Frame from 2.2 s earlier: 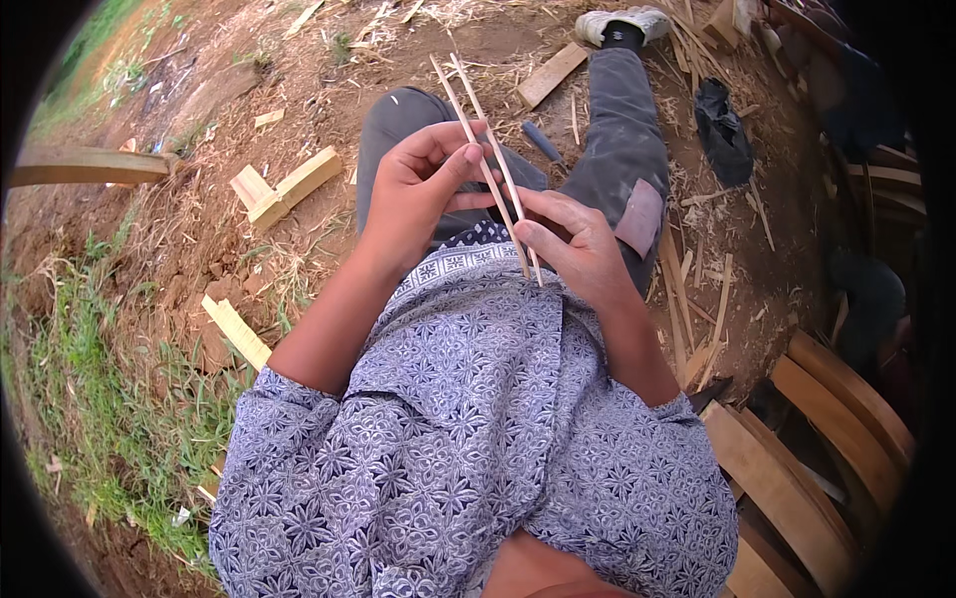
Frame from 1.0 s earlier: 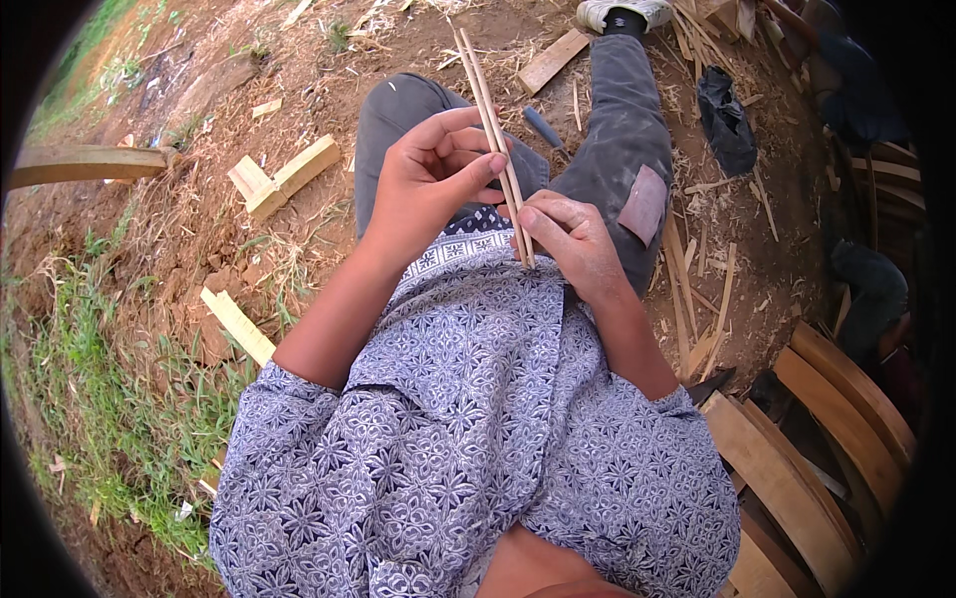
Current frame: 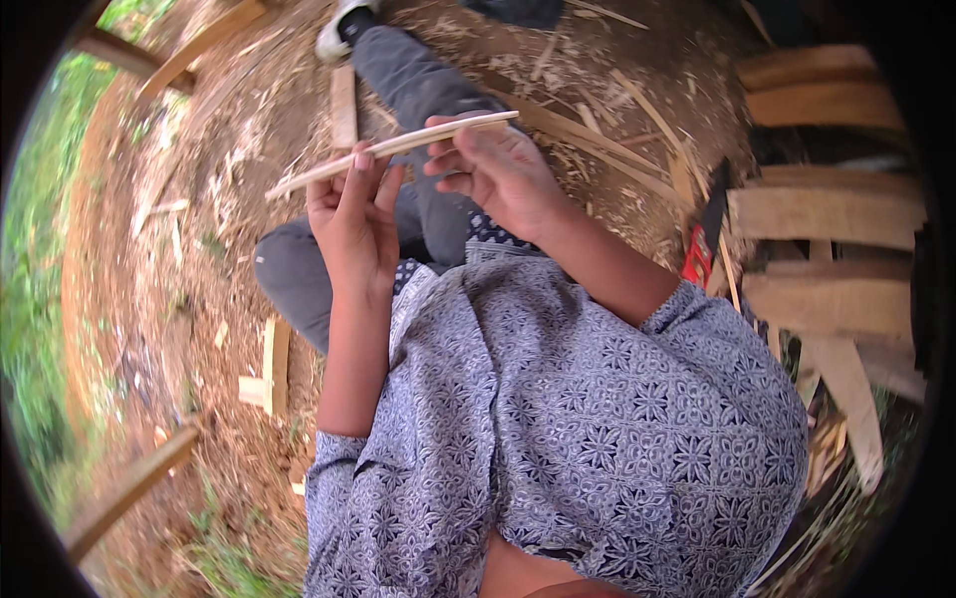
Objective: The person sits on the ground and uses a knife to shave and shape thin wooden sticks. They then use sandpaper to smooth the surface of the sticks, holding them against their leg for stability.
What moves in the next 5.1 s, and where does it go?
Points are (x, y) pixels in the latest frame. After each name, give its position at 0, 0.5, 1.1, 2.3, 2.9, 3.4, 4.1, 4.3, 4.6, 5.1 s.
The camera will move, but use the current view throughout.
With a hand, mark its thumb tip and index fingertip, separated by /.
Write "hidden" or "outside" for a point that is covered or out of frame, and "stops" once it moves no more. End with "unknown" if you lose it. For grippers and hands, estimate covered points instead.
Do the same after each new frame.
thin wooden stick: (391, 144) (430, 148) (437, 146) (429, 150) (419, 153) (417, 154) (401, 171) (392, 184) (388, 188) (385, 194)
thin wooden stick: (391, 149) (431, 155) (438, 154) (431, 156) (421, 158) (422, 158) (410, 174) (401, 187) (396, 191) (390, 199)
left hand: (356, 162)/(349, 152) (359, 192)/(371, 181) (377, 186)/(389, 180) (374, 192)/(378, 187) (370, 194)/(374, 174) (358, 196)/(367, 179) (390, 190)/(391, 166) (388, 187)/(396, 169) (383, 187)/(393, 170) (382, 189)/(393, 178)
right hand: (469, 130)/(429, 124) (470, 113)/(449, 112) (498, 100)/(474, 101) (480, 104)/(464, 109) (488, 104)/(466, 110) (495, 98)/(474, 106) (468, 122)/(447, 124) (446, 138)/(435, 133) (437, 147)/(425, 149) (428, 161)/(414, 157)

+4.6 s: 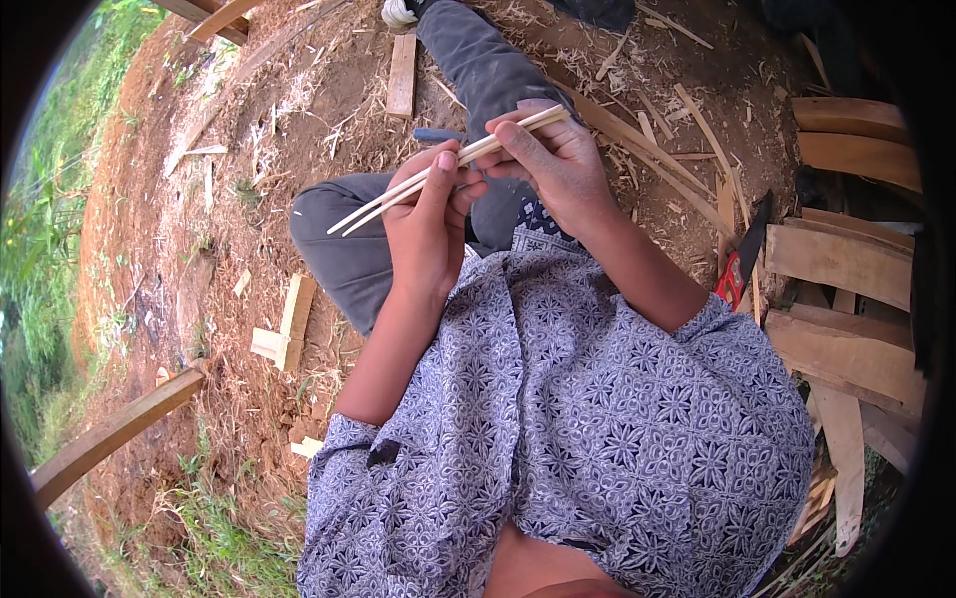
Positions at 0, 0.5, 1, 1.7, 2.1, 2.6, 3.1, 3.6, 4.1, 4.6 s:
thin wooden stick: (447, 160) (442, 165) (435, 170) (416, 165) (365, 167) (355, 167) (354, 153) (350, 169) (354, 173) (354, 183)
thin wooden stick: (454, 164) (447, 171) (441, 173) (422, 169) (365, 174) (353, 178) (352, 166) (351, 183) (353, 184) (350, 191)
left hand: (442, 158)/(453, 143) (441, 160)/(453, 151) (433, 158)/(441, 154) (450, 147)/(468, 135) (410, 172)/(426, 166) (332, 159)/(354, 142) (305, 132)/(339, 136) (267, 138)/(318, 151) (271, 147)/(325, 157) (238, 158)/(284, 88)
right hand: (504, 127)/(490, 127) (493, 140)/(476, 134) (507, 125)/(508, 83) (511, 130)/(507, 102) (480, 187)/(467, 188) (446, 235)/(439, 239) (449, 241)/(439, 250) (448, 248)/(441, 253) (447, 249)/(441, 254) (453, 257)/(442, 254)

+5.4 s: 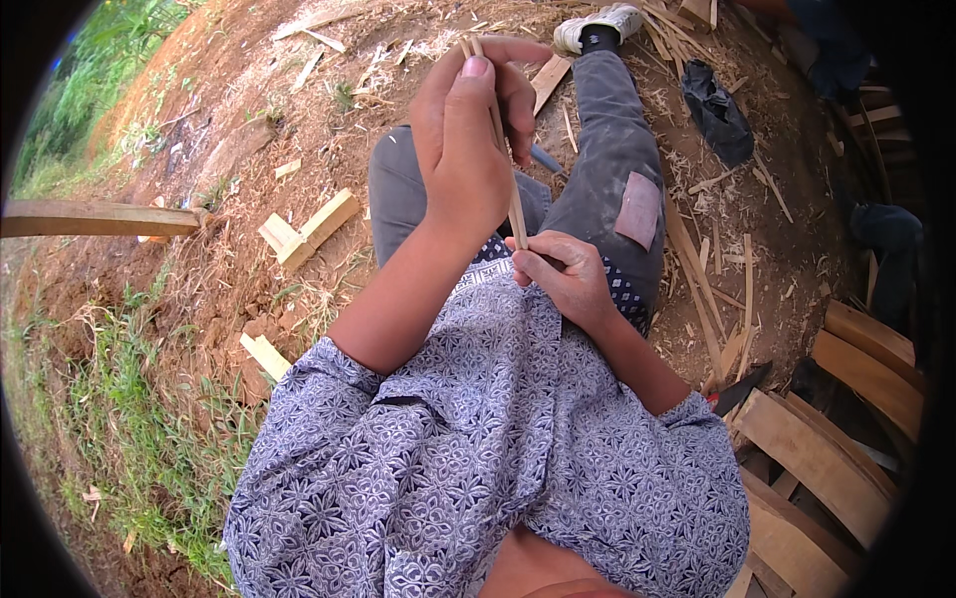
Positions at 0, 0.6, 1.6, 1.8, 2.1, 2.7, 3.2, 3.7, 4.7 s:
thin wooden stick: (503, 147) (479, 156) (476, 139) (478, 146) (465, 157) (403, 151) (393, 135) (433, 138) (498, 143)
thin wooden stick: (497, 149) (475, 162) (472, 142) (474, 148) (463, 159) (401, 152) (391, 138) (431, 140) (497, 144)
left hand: (469, 58)/(536, 60) (421, 50)/(438, 79) (468, 112)/(488, 138) (467, 116)/(488, 139) (452, 118)/(461, 151) (397, 124)/(403, 148) (385, 116)/(393, 139) (410, 106)/(431, 134) (467, 132)/(468, 126)
right hand: (520, 257)/(509, 246) (523, 252)/(513, 276) (537, 219)/(511, 244) (531, 219)/(512, 236) (503, 222)/(495, 237) (704, 373)/(704, 377) (684, 383)/(679, 385) (672, 299)/(673, 290) (545, 204)/(551, 233)

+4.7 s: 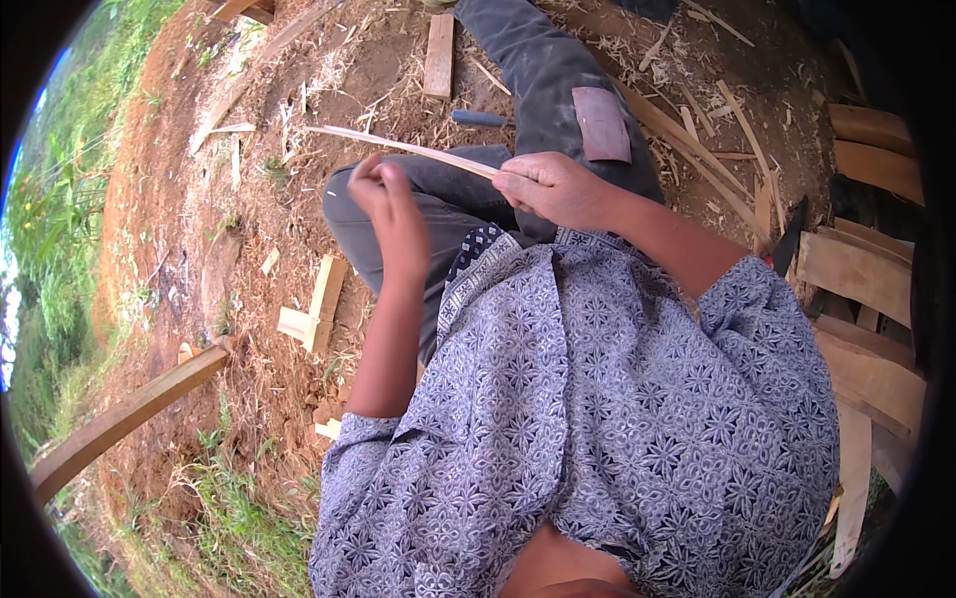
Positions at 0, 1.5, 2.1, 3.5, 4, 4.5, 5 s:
thin wooden stick: (414, 149) (374, 286) (373, 290) (329, 274) (334, 287) stops
thin wooden stick: (414, 151) (377, 291) (376, 293) (333, 279) (329, 287) (328, 295) (329, 298)
blue-handled knife: (500, 121) (498, 109) (467, 33) (482, 229) (508, 183) (495, 242) (492, 233)
left hand: (377, 162)/(380, 149) (410, 252)/(396, 268) (391, 241)/(386, 261) (350, 217)/(341, 245) (339, 238)/(365, 267) (302, 246)/(349, 284) (303, 248)/(348, 262)
right hand: (495, 180)/(518, 203) (491, 120)/(490, 100) (482, 44)/(474, 24) (501, 266)/(465, 223) (519, 212)/(493, 177) (514, 279)/(468, 238) (509, 271)/(461, 230)

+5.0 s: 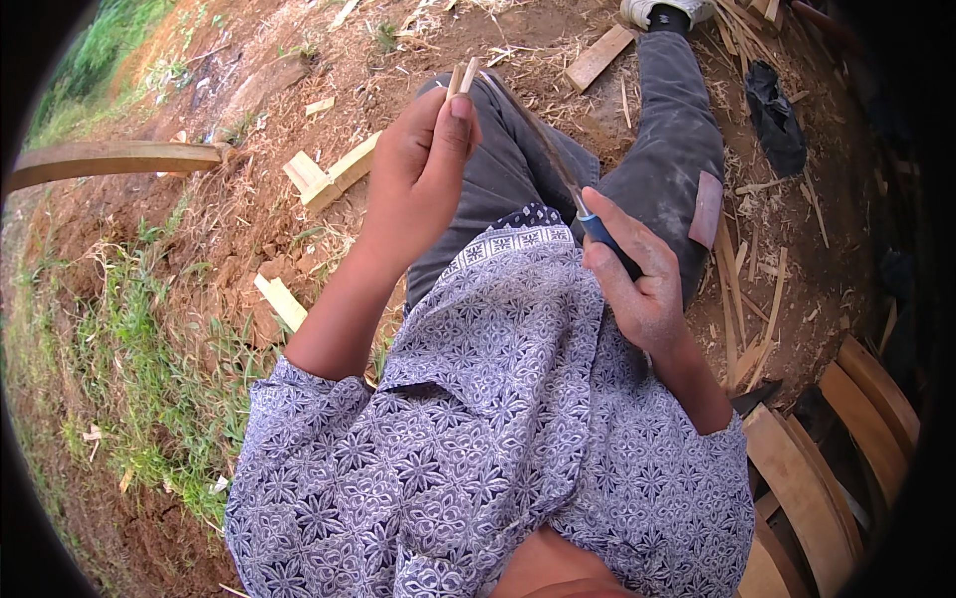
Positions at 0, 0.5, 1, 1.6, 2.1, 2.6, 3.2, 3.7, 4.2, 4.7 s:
thin wooden stick: (441, 152) (441, 153) (441, 154) (493, 246) (463, 159) (456, 157) (456, 157) (465, 111) (462, 96) (460, 94)
thin wooden stick: (433, 155) (434, 156) (433, 157) (485, 240) (456, 168) (448, 165) (448, 165) (459, 119) (454, 108) (452, 106)
blue-handled knife: (586, 215) (579, 213) (579, 215) (633, 162) (622, 206) (606, 221) (608, 221) (648, 152) (618, 167) (617, 164)
left hand: (459, 96)/(473, 141) (460, 98)/(480, 137) (460, 99)/(478, 138) (556, 204)/(525, 241) (495, 106)/(503, 116) (485, 101)/(489, 112) (485, 100)/(487, 109) (505, 63)/(508, 81) (487, 34)/(510, 63) (485, 28)/(507, 58)
right hand: (593, 253)/(584, 193) (589, 249)/(580, 190) (588, 252)/(579, 192) (630, 184)/(631, 148) (627, 238)/(621, 192) (614, 256)/(606, 197) (614, 257)/(606, 198) (644, 176)/(644, 142) (617, 202)/(617, 138) (618, 200)/(618, 136)

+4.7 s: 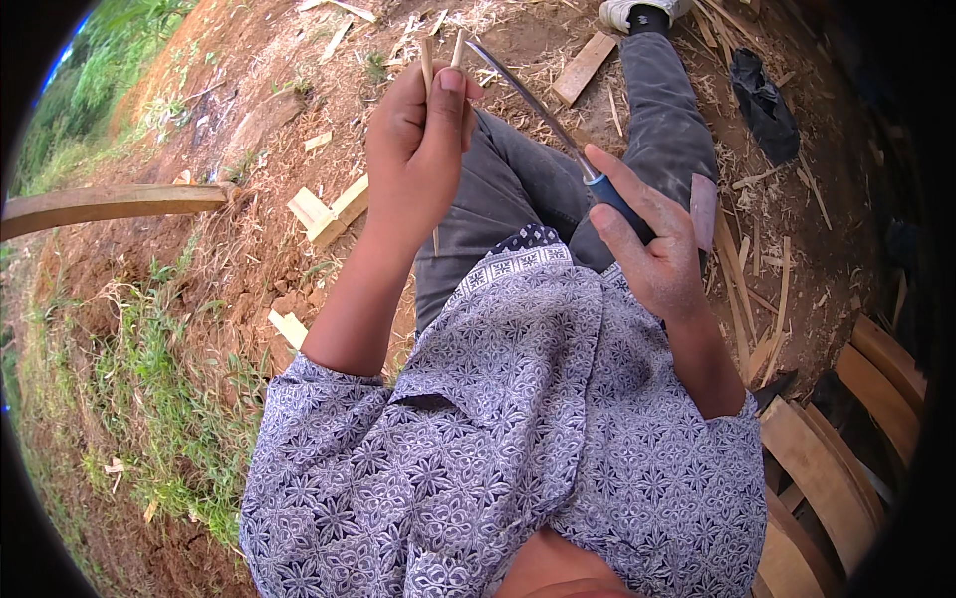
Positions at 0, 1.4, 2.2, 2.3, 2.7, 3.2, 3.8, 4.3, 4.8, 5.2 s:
thin wooden stick: (438, 132) (451, 126) (450, 123) (452, 124) (514, 169) (502, 151) (524, 102) (545, 77) (529, 76) (514, 94)
thin wooden stick: (432, 144) (441, 140) (443, 135) (445, 135) (504, 171) (497, 153) (388, 185) (391, 260) hidden hidden
blue-handled knife: (593, 178) (617, 164) (599, 182) (598, 182) (624, 126) (649, 138) (631, 73) (621, 39) (605, 43) (609, 40)
left hand: (452, 67)/(478, 91) (455, 64)/(479, 75) (469, 66)/(464, 80) (470, 69)/(460, 86) (589, 129)/(566, 128) (556, 146)/(548, 143) (398, 178)/(407, 167) (393, 266)/(383, 253) (570, 73)/(570, 57) (555, 82)/(554, 82)
right hand: (597, 212)/(592, 151) (617, 193)/(613, 147) (603, 216)/(598, 152) (601, 222)/(593, 159) (622, 145)/(623, 113) (625, 155)/(629, 150) (606, 101)/(617, 90) (610, 61)/(615, 54) (594, 63)/(597, 57) (616, 48)/(622, 39)

